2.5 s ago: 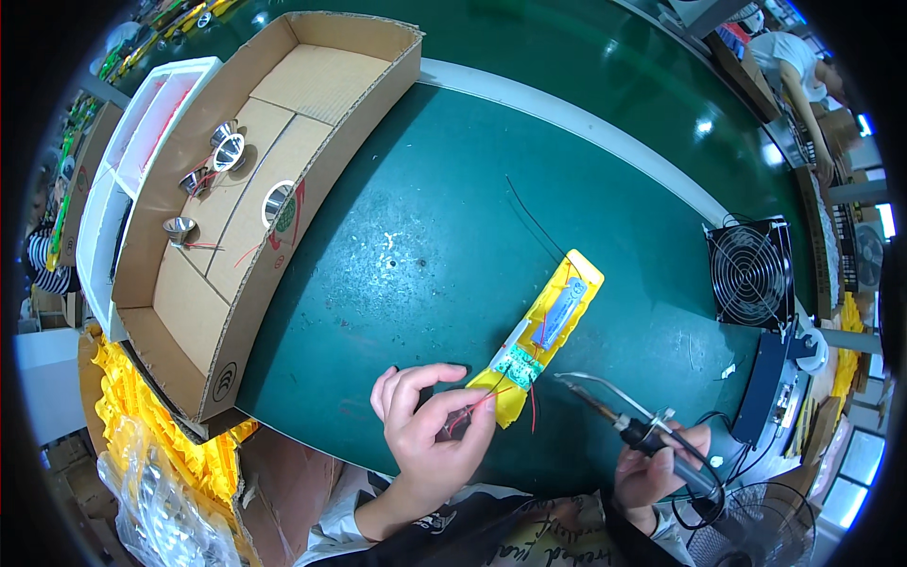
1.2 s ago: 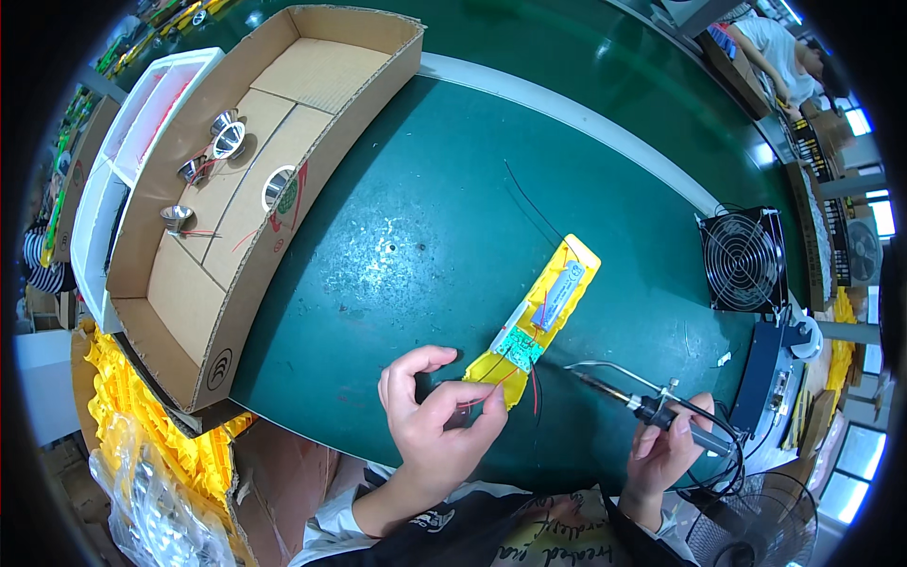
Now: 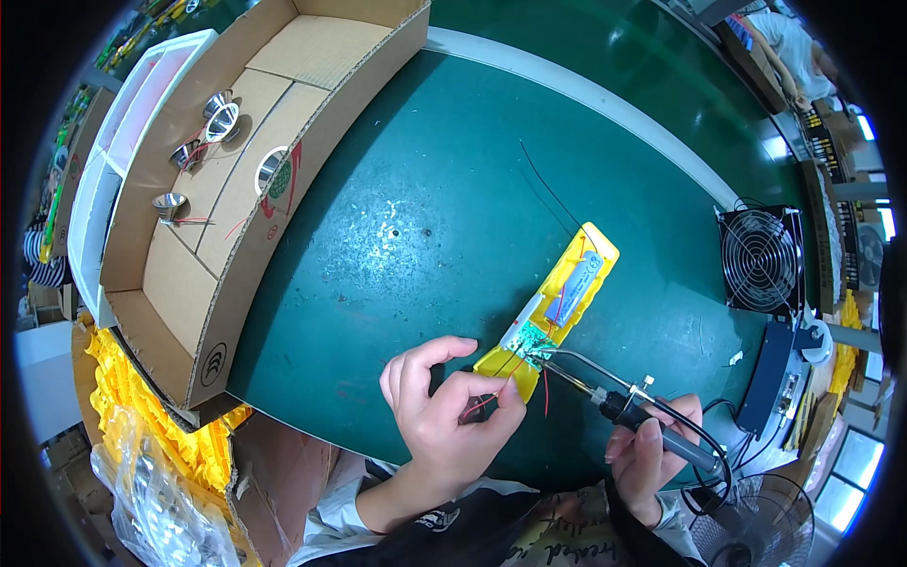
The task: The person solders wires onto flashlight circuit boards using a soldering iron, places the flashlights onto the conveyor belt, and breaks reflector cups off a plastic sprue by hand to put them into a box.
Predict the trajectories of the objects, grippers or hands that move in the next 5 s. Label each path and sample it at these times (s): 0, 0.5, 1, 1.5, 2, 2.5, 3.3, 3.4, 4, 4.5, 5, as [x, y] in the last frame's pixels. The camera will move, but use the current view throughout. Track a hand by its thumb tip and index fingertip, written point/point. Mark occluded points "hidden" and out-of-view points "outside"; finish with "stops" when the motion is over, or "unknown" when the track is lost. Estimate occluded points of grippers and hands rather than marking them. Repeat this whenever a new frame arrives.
soldering iron: [631, 414] [634, 428] [631, 423] [631, 425] [650, 431] [667, 429] [715, 398] [721, 396] [740, 401] [730, 397] [728, 401]
yellow flashlight body: [553, 308] [553, 308] [553, 308] [553, 308] [553, 308] [546, 309] [513, 263] [504, 218] outside outside outside
silver reflector cup with wires: [475, 408] [475, 408] [476, 408] [476, 408] [466, 402] [460, 382] [522, 174] [529, 148] [558, 28] [661, 49] [777, 107]
right hand: [652, 421]/[659, 409] [649, 438]/[664, 425] [645, 432]/[661, 421] [645, 435]/[661, 422] [672, 439]/[678, 431] [676, 436]/[685, 433] [706, 397]/[717, 399] [714, 394]/[722, 396] [738, 398]/[742, 401] [730, 392]/[728, 397] [729, 393]/[727, 396]

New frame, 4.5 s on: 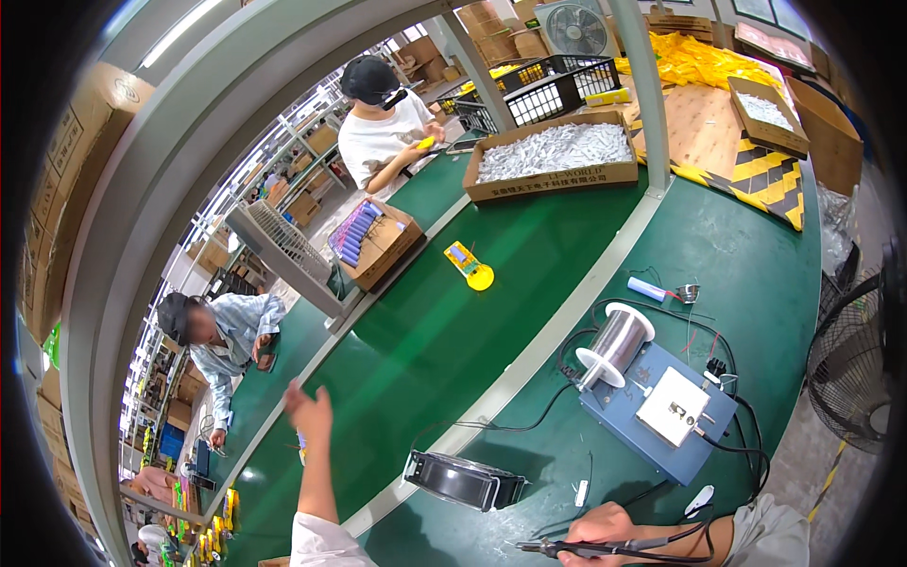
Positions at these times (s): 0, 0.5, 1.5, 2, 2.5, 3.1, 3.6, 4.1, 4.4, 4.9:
soldering iron: [574, 549] [599, 532] [593, 533] [590, 532] [588, 538] [585, 522] [585, 521] [591, 525] [579, 525] [617, 494]
yellow flashlight body: [469, 266] [469, 266] [469, 266] [469, 266] [469, 266] [455, 304] [427, 366] [400, 463] [404, 544] outside
left hand: [317, 391]/[292, 379] [495, 343]/[477, 295] [489, 316]/[476, 293] [472, 334]/[465, 317] [460, 346]/[455, 324] [455, 349]/[441, 326] [422, 412]/[410, 386] [406, 505]/[386, 480] outside/[412, 562] outside
right hand: [557, 556]/[574, 548] [584, 536]/[596, 530] [578, 539]/[592, 534] [571, 538]/[585, 535] [569, 547]/[582, 540] [565, 533]/[577, 525] [563, 531]/[569, 523] [568, 537]/[583, 531] [575, 527]/[590, 521] [618, 490]/[627, 486]

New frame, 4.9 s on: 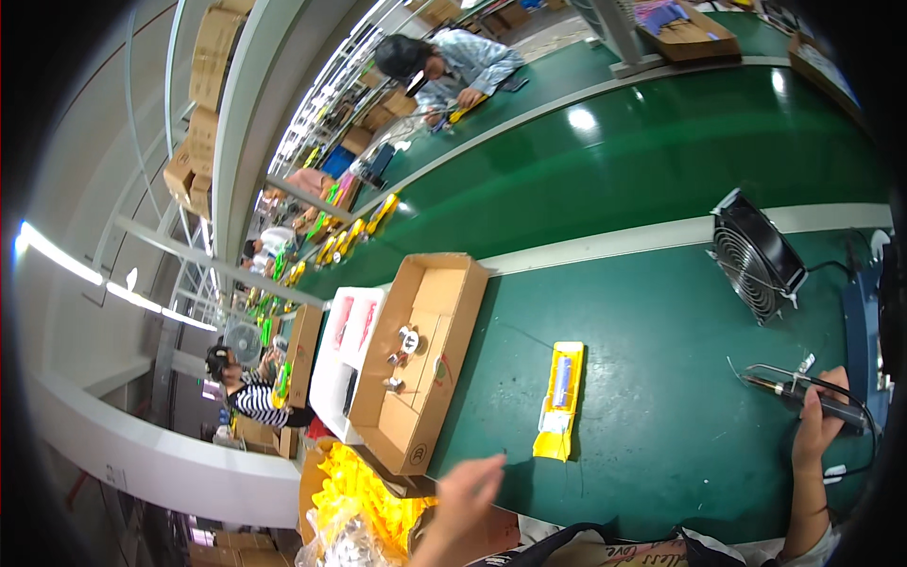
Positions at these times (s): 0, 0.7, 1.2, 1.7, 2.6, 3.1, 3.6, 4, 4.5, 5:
soldering iron: [805, 395] [809, 384] [813, 385] [799, 386] [800, 379] [681, 460] [633, 468] stops
silver reflector cup with wires: [394, 384] [393, 397] [409, 404] [435, 420] [510, 462] stops
left hand: [497, 473]/[499, 458] [405, 391]/[402, 387] [394, 394]/[390, 391] [497, 463]/[496, 461] [547, 460]/[538, 463] [562, 465]/[550, 466] stops
right hand: [811, 391]/[813, 396] [819, 371]/[819, 377] [819, 372]/[822, 379] [807, 373]/[815, 379] [815, 363]/[813, 372] [688, 455]/[707, 455] [628, 473]/[657, 464] [628, 474]/[657, 465] [623, 480]/[660, 467] [621, 481]/[659, 466]

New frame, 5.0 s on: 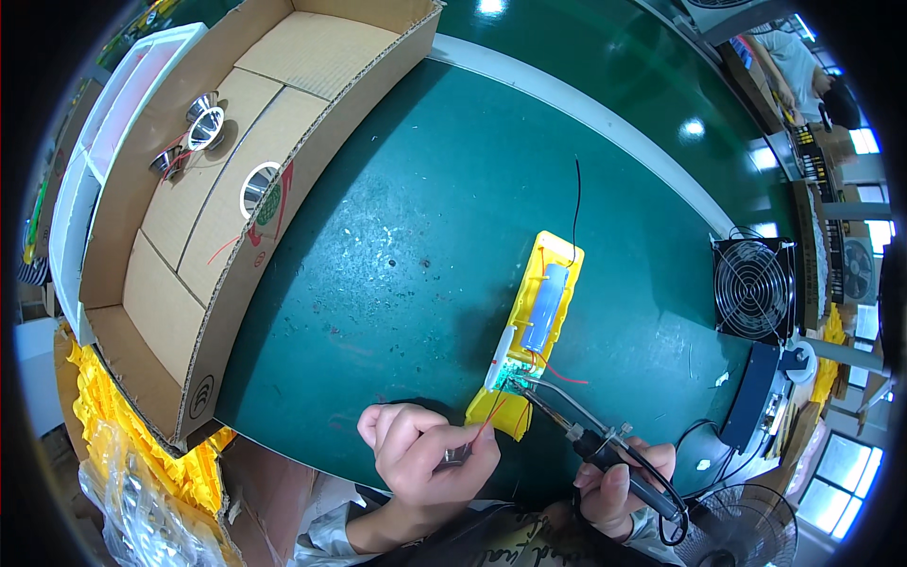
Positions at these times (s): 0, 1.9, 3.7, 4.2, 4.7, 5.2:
soldering iron: [601, 454] [624, 462] [623, 454] [619, 454] [627, 460] [668, 456]
silver reflector cup with wires: [456, 454] [470, 448] [478, 453] [478, 451] [479, 450] [468, 440]
right hand: [608, 474]/[635, 452] [647, 474]/[651, 459] [647, 467]/[653, 446] [640, 466]/[650, 447] [651, 478]/[658, 455] [693, 468]/[692, 457]

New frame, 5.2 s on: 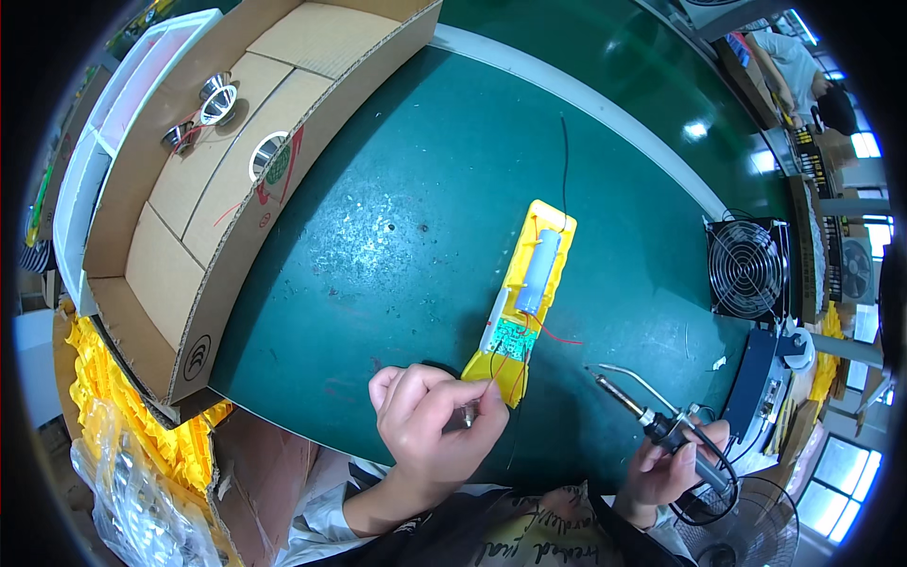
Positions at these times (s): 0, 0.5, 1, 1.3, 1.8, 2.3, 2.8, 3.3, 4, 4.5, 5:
soldering iron: [666, 432] [709, 389] [689, 395] [693, 404] [698, 400] [679, 381] [681, 375] [701, 365] [698, 356] stops
yellow flashlight body: [524, 302] [514, 309] [509, 288] [505, 118] [533, 12] [513, 2] outside stops
silver reflector cup with wires: [463, 415] [430, 406] [454, 306] [471, 238] [506, 103] [524, 34] [531, 29] [531, 29] hidden hidden hidden
left hand: [479, 390]/[477, 394] [455, 384]/[452, 387] [489, 348]/[465, 295] [517, 162]/[496, 129] [551, 20]/[539, 9] [536, 9]/outside [435, 79]/[436, 41] [446, 58]/[447, 44] [447, 38]/[451, 33] [443, 34]/[447, 28] [409, 9]/[415, 1]
right hand: [693, 442]/[690, 435] [719, 395]/[721, 392] [688, 404]/[702, 401] [686, 406]/[701, 405] [688, 395]/[702, 395] [676, 383]/[685, 385] [675, 372]/[683, 375] [705, 369]/[704, 369] [710, 367]/[708, 367] [711, 366]/[708, 365] [715, 362]/[714, 368]

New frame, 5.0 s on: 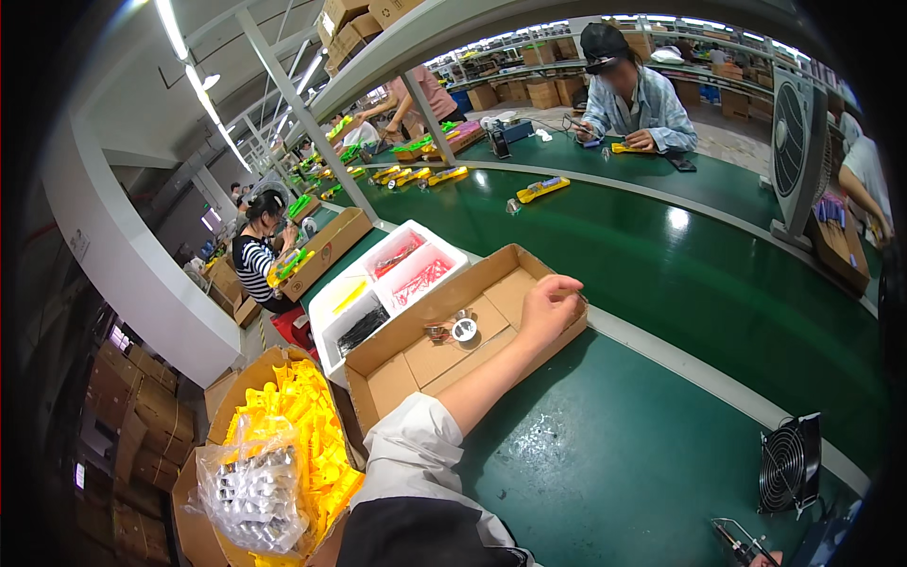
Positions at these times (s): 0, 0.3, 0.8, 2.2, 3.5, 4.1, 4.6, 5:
soldering iron: [745, 550] [744, 550] [744, 550] [743, 548] [737, 557] [730, 560] [700, 505] [700, 507]
left hand: [574, 293]/[577, 286] [568, 298]/[553, 268] [568, 298]/[551, 268] [571, 298]/[561, 275] [550, 292]/[545, 271] [544, 292]/[540, 271] [555, 292]/[557, 293] [558, 288]/[559, 290]
right hand: [757, 554]/[756, 560] [756, 554]/[754, 559] [756, 553]/[754, 556] [757, 552]/[753, 559] [740, 556]/[743, 561] [732, 557]/[732, 561] [720, 512]/[699, 508] [711, 512]/[693, 511]

